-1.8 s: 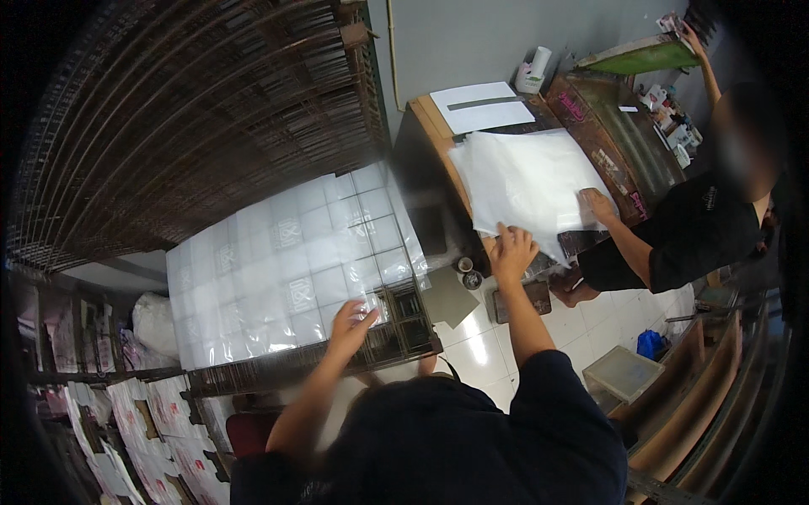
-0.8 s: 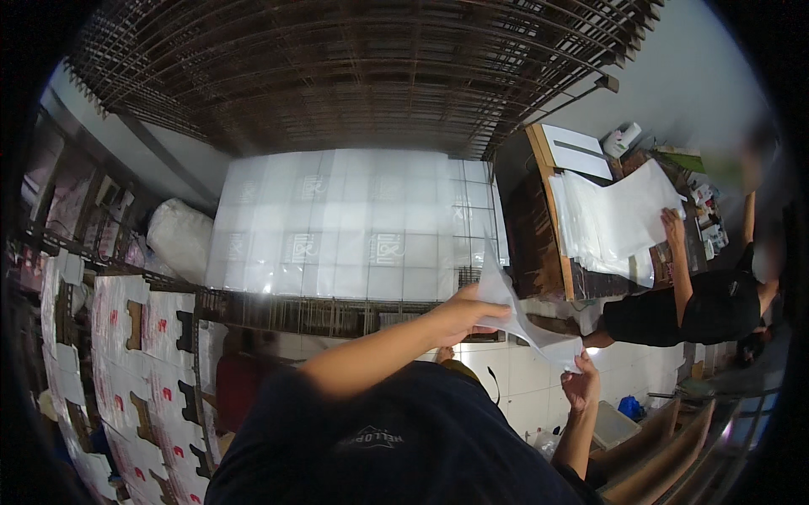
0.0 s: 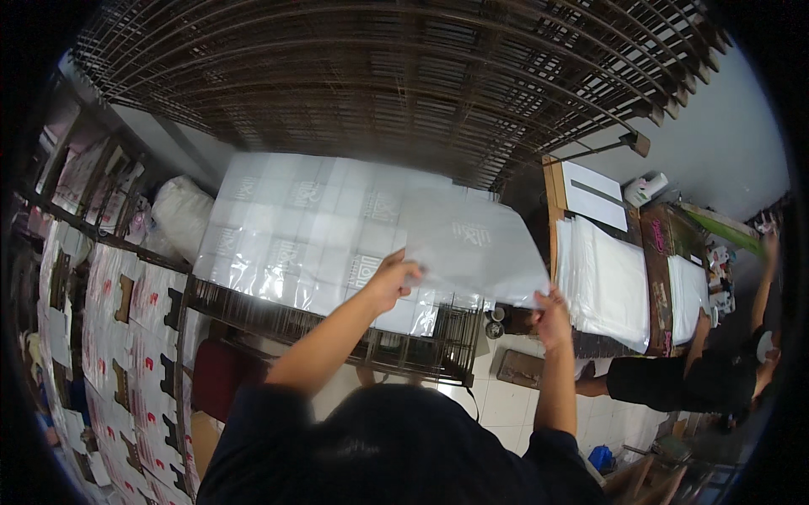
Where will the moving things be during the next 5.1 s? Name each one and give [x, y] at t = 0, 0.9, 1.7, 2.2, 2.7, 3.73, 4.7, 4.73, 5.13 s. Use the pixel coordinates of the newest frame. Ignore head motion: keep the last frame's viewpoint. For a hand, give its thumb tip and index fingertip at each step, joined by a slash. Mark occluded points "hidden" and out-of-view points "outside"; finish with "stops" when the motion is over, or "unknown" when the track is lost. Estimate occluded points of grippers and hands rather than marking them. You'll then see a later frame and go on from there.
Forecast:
translucent printed plastic bag: [473, 242] [451, 247] [446, 248] [448, 245] [450, 230] stops
wire drying rack shelf: [392, 76] [392, 76] [392, 76] [392, 76] [392, 76] [328, 247] [347, 237] stops
left hand: [419, 270]/[420, 253] [401, 290]/[392, 283] [362, 299]/[350, 288] [333, 338]/[323, 330] [306, 199]/[290, 181] [284, 339]/[296, 341] [308, 359]/[309, 356] [307, 359]/[307, 357] [305, 372]/[301, 372]
right hand: [536, 294]/[539, 283] [486, 308]/[491, 302] [487, 306]/[493, 300] [487, 305]/[493, 300] [504, 322]/[512, 318] [506, 398]/[516, 397] [492, 413]/[501, 409] [492, 410]/[501, 406] [565, 339]/[569, 335]

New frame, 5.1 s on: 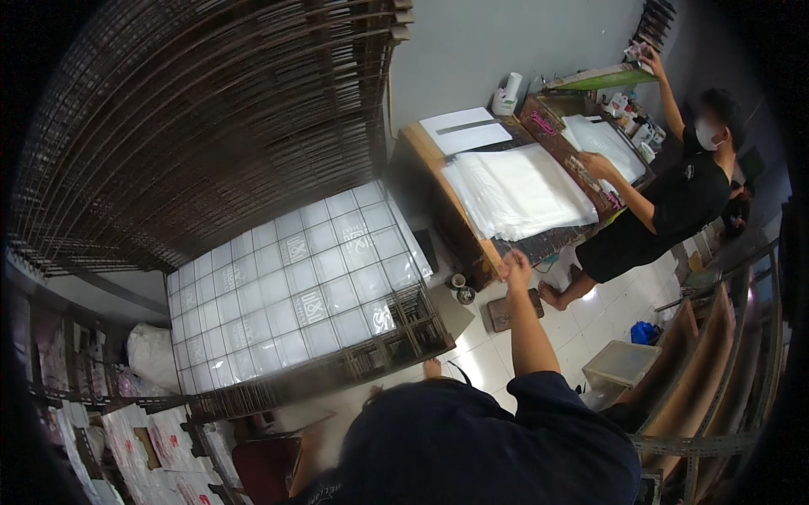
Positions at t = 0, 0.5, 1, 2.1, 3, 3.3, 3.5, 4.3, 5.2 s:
translucent printed plastic bag: hidden [524, 182] [542, 200] [310, 303] [176, 306] [196, 299] [199, 299] [197, 298] [189, 291]
left hand: [322, 425]/[320, 427] [334, 412]/[324, 410] [401, 289]/[398, 300] [230, 335]/[235, 328] [183, 421]/[189, 424] [239, 447]/[245, 447] [249, 440]/[253, 439] [240, 439]/[245, 439] [289, 422]/[286, 426]
right hand: [508, 256]/[510, 250] [557, 232]/[533, 217] [553, 190]/[563, 188] [361, 257]/[348, 230] [214, 298]/[210, 288] [232, 285]/[229, 277] [235, 283]/[231, 277] [235, 281]/[233, 274] [398, 257]/[399, 246]

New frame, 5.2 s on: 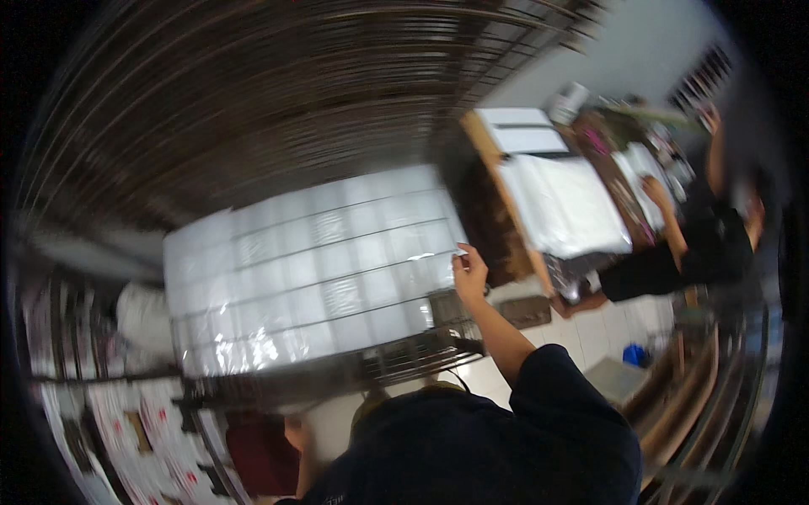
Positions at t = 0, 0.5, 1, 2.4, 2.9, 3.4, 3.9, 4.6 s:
translucent printed plastic bag: hidden [636, 187] [573, 210] [372, 316] [188, 339] [207, 329] stops
left hand: [302, 413]/[297, 415] [325, 400]/[315, 398] [332, 422]/[326, 424] [256, 323]/[254, 314] [169, 384]/[160, 381] [188, 370]/[184, 369] [188, 373]/[182, 373] [188, 373]/[180, 379]
right hand: [456, 258]/[460, 246] [603, 260]/[588, 250] [589, 253]/[575, 232] [451, 276]/[433, 247] [257, 315]/[255, 301] [265, 316]/[265, 308] stops

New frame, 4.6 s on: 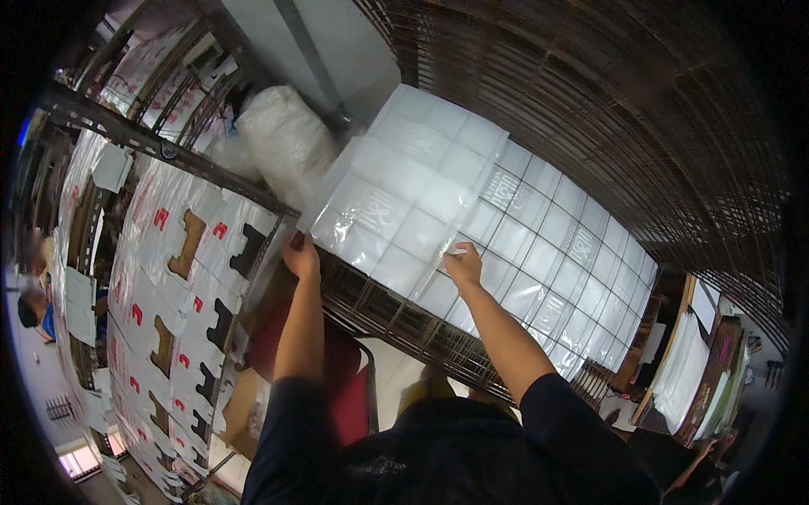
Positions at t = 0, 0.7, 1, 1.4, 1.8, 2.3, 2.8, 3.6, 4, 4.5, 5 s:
translucent printed plastic bag: hidden hidden [720, 407] [720, 407] [700, 387] [704, 403] [655, 466] [613, 318] [557, 230] [504, 200] [506, 191]
left hand: [308, 237]/[290, 235] [471, 352]/[472, 340] [492, 343]/[495, 333] [501, 384]/[500, 371] [471, 380]/[471, 374] [603, 394]/[595, 370] [624, 397]/[623, 396] [515, 223]/[520, 215] [427, 211]/[438, 203] [424, 271]/[398, 253] [396, 357]/[382, 346]
right hand: [447, 255]/[456, 248] [599, 372]/[605, 371] [636, 407]/[634, 403] [662, 414]/[655, 396] [672, 374]/[680, 376] [664, 404]/[669, 399] [642, 501]/[655, 492] [674, 319]/[676, 294] [620, 301]/[627, 273] [553, 261]/[559, 243] [554, 250]/[560, 232]

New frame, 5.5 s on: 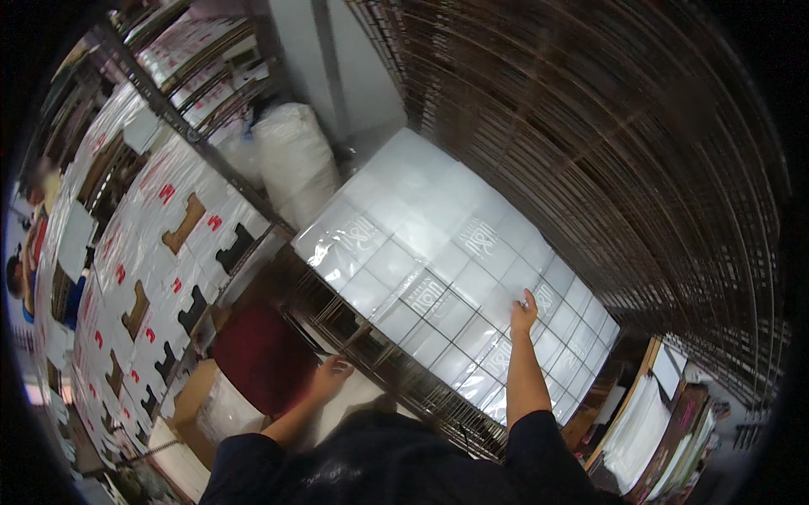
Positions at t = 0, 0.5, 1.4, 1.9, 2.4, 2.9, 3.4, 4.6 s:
translucent printed plastic bag: hidden hidden [655, 441] [637, 422] outside [555, 418] [439, 300] [429, 296]
left hand: [350, 369]/[343, 359] [369, 372]/[364, 365] [439, 419]/[439, 406] [532, 432]/[522, 420] [587, 466]/[587, 467] [512, 343]/[509, 330] [358, 301]/[354, 292] [349, 297]/[334, 288]
right hand: [516, 303]/[525, 289] [527, 368]/[534, 362] [611, 483]/[615, 459] [624, 450]/[626, 450] outside [615, 443]/[624, 422] [509, 330]/[515, 321] [497, 328]/[504, 325]

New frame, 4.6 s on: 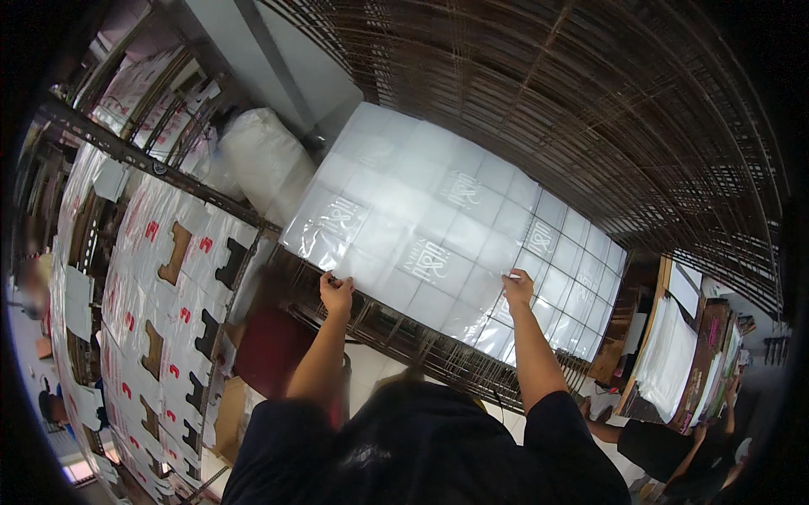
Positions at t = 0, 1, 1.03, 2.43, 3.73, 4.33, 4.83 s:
translucent printed plastic bag: hidden hidden hidden [665, 363] [683, 414] [614, 378] [563, 255]
left hand: [349, 278]/[333, 273] [340, 334]/[327, 322] [344, 337]/[330, 326] [413, 358]/[404, 351] [590, 378]/[576, 400] [566, 343]/[569, 333] [490, 246]/[491, 229]
right hand: [502, 277]/[509, 273] [568, 359]/[573, 357] [571, 367]/[577, 365] [658, 382]/[657, 375] [711, 415]/[721, 385] [684, 376]/[683, 358] [613, 306]/[618, 294]

